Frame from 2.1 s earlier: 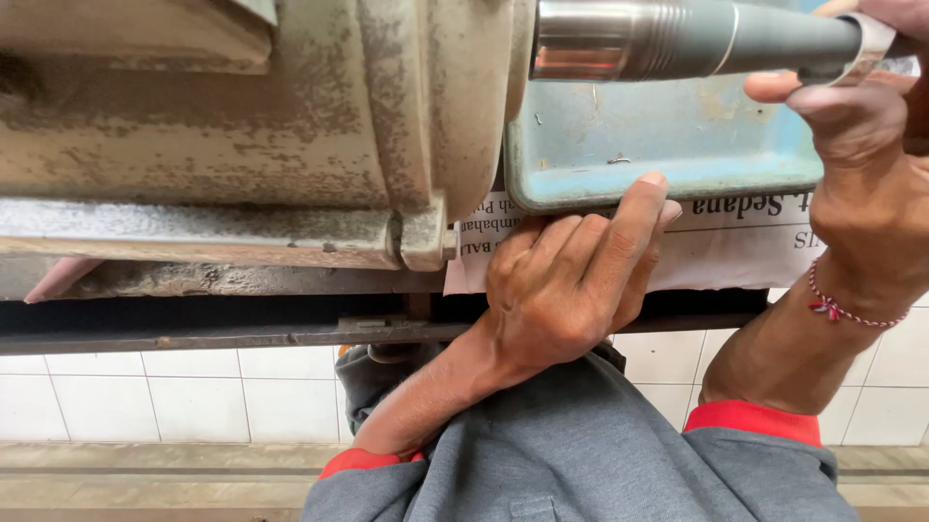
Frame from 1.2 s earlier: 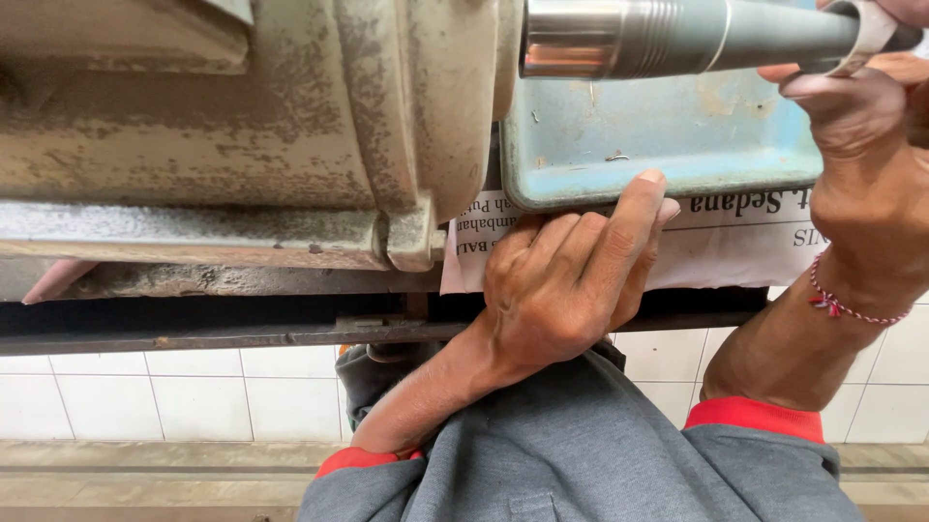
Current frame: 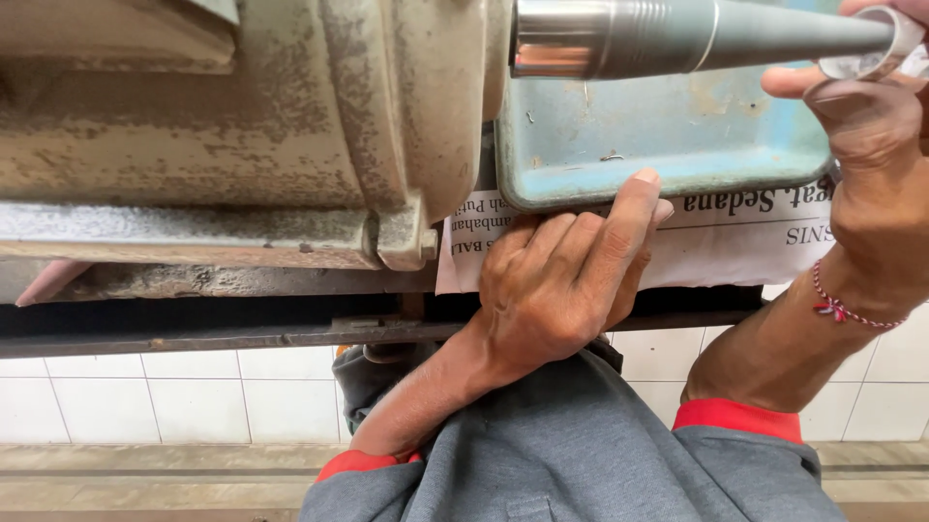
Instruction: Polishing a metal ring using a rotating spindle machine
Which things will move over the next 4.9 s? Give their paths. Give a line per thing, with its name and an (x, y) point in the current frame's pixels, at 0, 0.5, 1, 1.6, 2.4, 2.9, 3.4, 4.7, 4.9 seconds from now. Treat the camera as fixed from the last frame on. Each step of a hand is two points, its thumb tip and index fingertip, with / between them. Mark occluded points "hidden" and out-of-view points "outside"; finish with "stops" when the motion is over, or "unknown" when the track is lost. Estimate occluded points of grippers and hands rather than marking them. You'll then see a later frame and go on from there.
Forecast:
silver metal ring: (871, 43) (882, 33) (876, 44) (851, 39) stops
right hand: (859, 85)/(792, 85) (826, 110)/(749, 74) (877, 118)/(795, 75) (816, 75)/(840, 63) (808, 101)/(803, 77) (832, 102)/(816, 72) (841, 109)/(809, 71) (846, 122)/(782, 84) (830, 121)/(768, 90)

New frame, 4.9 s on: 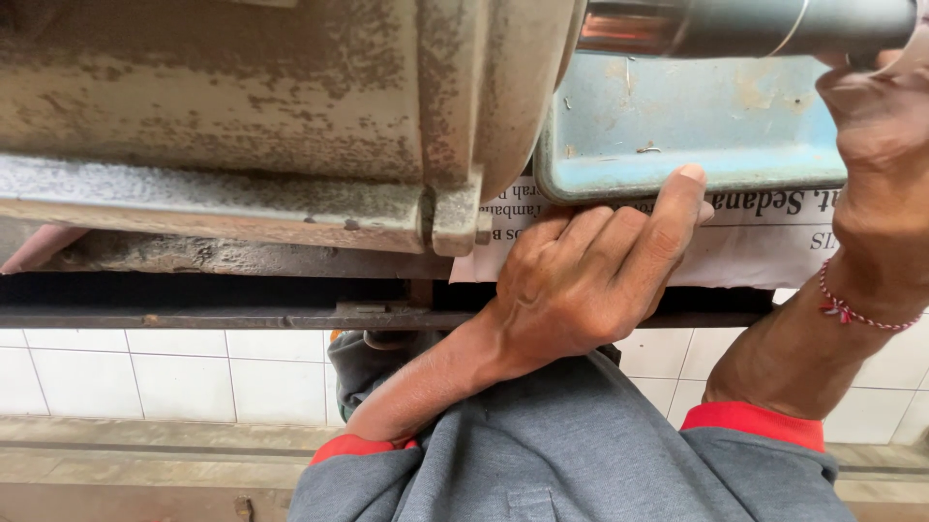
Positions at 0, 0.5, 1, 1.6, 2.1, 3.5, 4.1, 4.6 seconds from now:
silver metal ring: (903, 38) (907, 40) (900, 32) (885, 40) (880, 37) (905, 62) (918, 66) (899, 50)
right hand: (869, 123)/(805, 87) (858, 130)/(790, 109) (879, 89)/(817, 59) (891, 94)/(807, 52) (878, 86)/(821, 44) (910, 100)/(823, 90) (898, 89)/(849, 104) (871, 130)/(792, 82)

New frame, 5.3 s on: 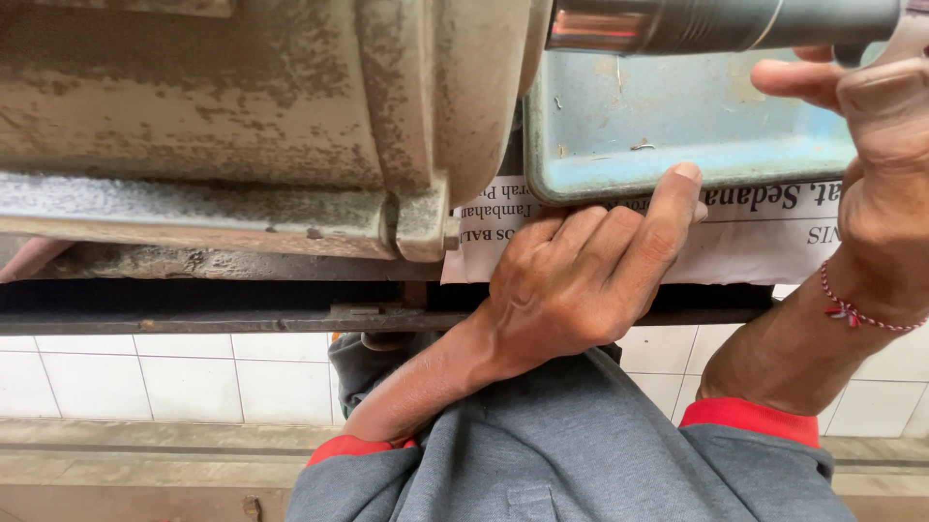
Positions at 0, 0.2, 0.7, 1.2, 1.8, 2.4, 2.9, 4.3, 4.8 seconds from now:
silver metal ring: (893, 38) (894, 32) (892, 34) outside outside outside (928, 25) (904, 32) (913, 32)
left hand: (664, 214)/(685, 167) (664, 215)/(686, 165) (676, 213)/(685, 163) (686, 213)/(688, 166) (695, 208)/(686, 163) (698, 204)/(690, 162) (689, 210)/(692, 162) (672, 210)/(689, 165) (670, 209)/(691, 166)
right hand: (870, 67)/(809, 122) (875, 72)/(830, 142) (875, 61)/(848, 159) outside/(899, 53) outside (910, 60)/(865, 52) (878, 85)/(796, 59) (858, 95)/(826, 94) (885, 79)/(851, 97)

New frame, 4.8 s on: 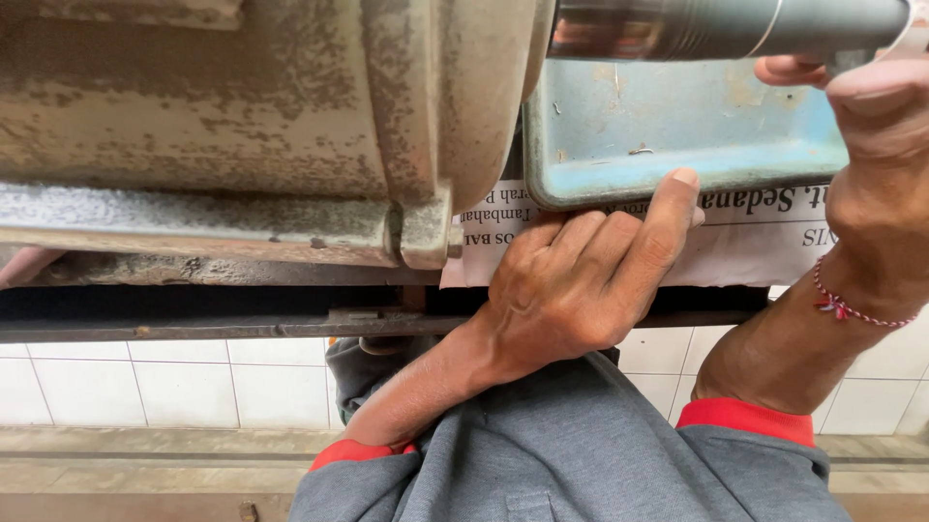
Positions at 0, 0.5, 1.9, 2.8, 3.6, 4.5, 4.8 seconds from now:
silver metal ring: (900, 39) (896, 37) (889, 40) (903, 40) (890, 56) outside outside
left hand: (664, 214)/(684, 171) (676, 215)/(683, 169) (676, 214)/(684, 171) (670, 216)/(683, 171) (672, 215)/(682, 172) (696, 213)/(685, 172) (691, 216)/(683, 171)
right hand: (873, 85)/(840, 102) (846, 102)/(827, 96) (876, 108)/(829, 101) (884, 106)/(841, 95) (908, 106)/(847, 112) outside outside

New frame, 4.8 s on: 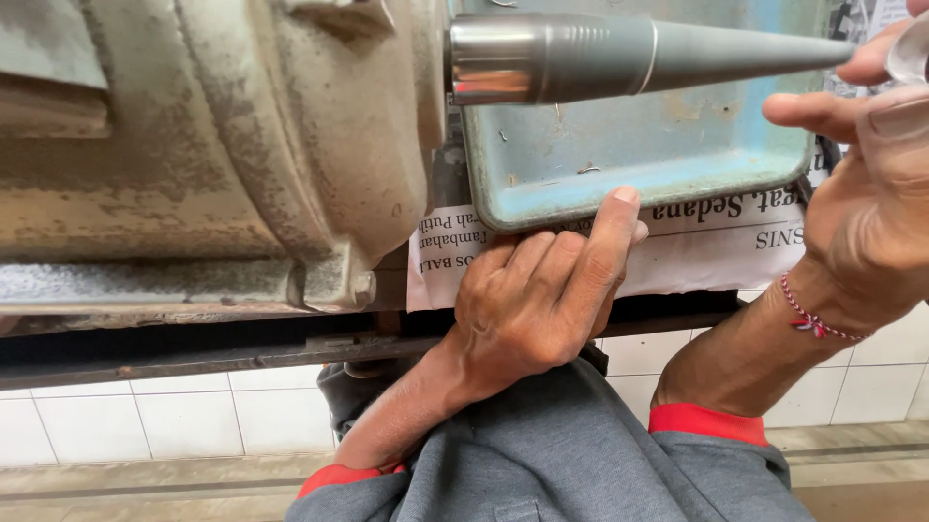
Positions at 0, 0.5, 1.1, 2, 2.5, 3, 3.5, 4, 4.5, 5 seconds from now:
silver metal ring: (910, 52) (873, 52) (830, 47) (816, 54) (841, 56) (848, 59) (848, 67) (840, 58) (838, 57) (836, 48)
right hand: (897, 84)/(893, 26) (844, 104)/(790, 98) (800, 85)/(744, 93) (806, 106)/(736, 88) (826, 122)/(771, 86) (856, 144)/(775, 80) (846, 138)/(760, 86) (837, 118)/(769, 88) (832, 118)/(733, 79) (803, 101)/(751, 61)

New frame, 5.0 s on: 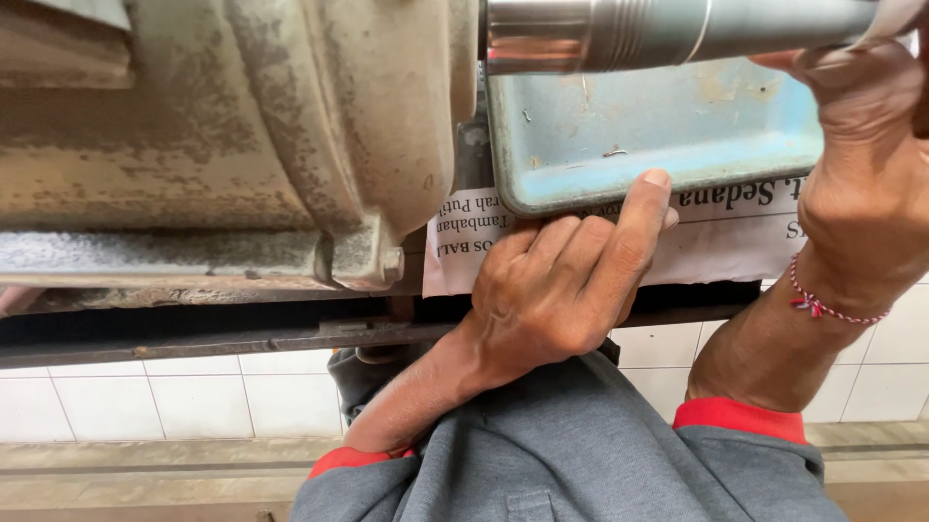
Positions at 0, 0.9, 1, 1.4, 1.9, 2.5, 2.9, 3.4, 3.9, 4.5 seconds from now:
silver metal ring: (885, 25) (869, 38) (866, 38) (864, 38) (880, 28) (866, 38) (874, 38) (891, 25) (887, 30) (880, 34)
right hand: (846, 82)/(789, 41) (858, 97)/(771, 77) (853, 92)/(769, 77) (863, 103)/(769, 71) (851, 112)/(823, 48) (868, 118)/(800, 54) (874, 113)/(787, 56) (857, 82)/(803, 49) (875, 89)/(788, 48) (886, 109)/(796, 53)

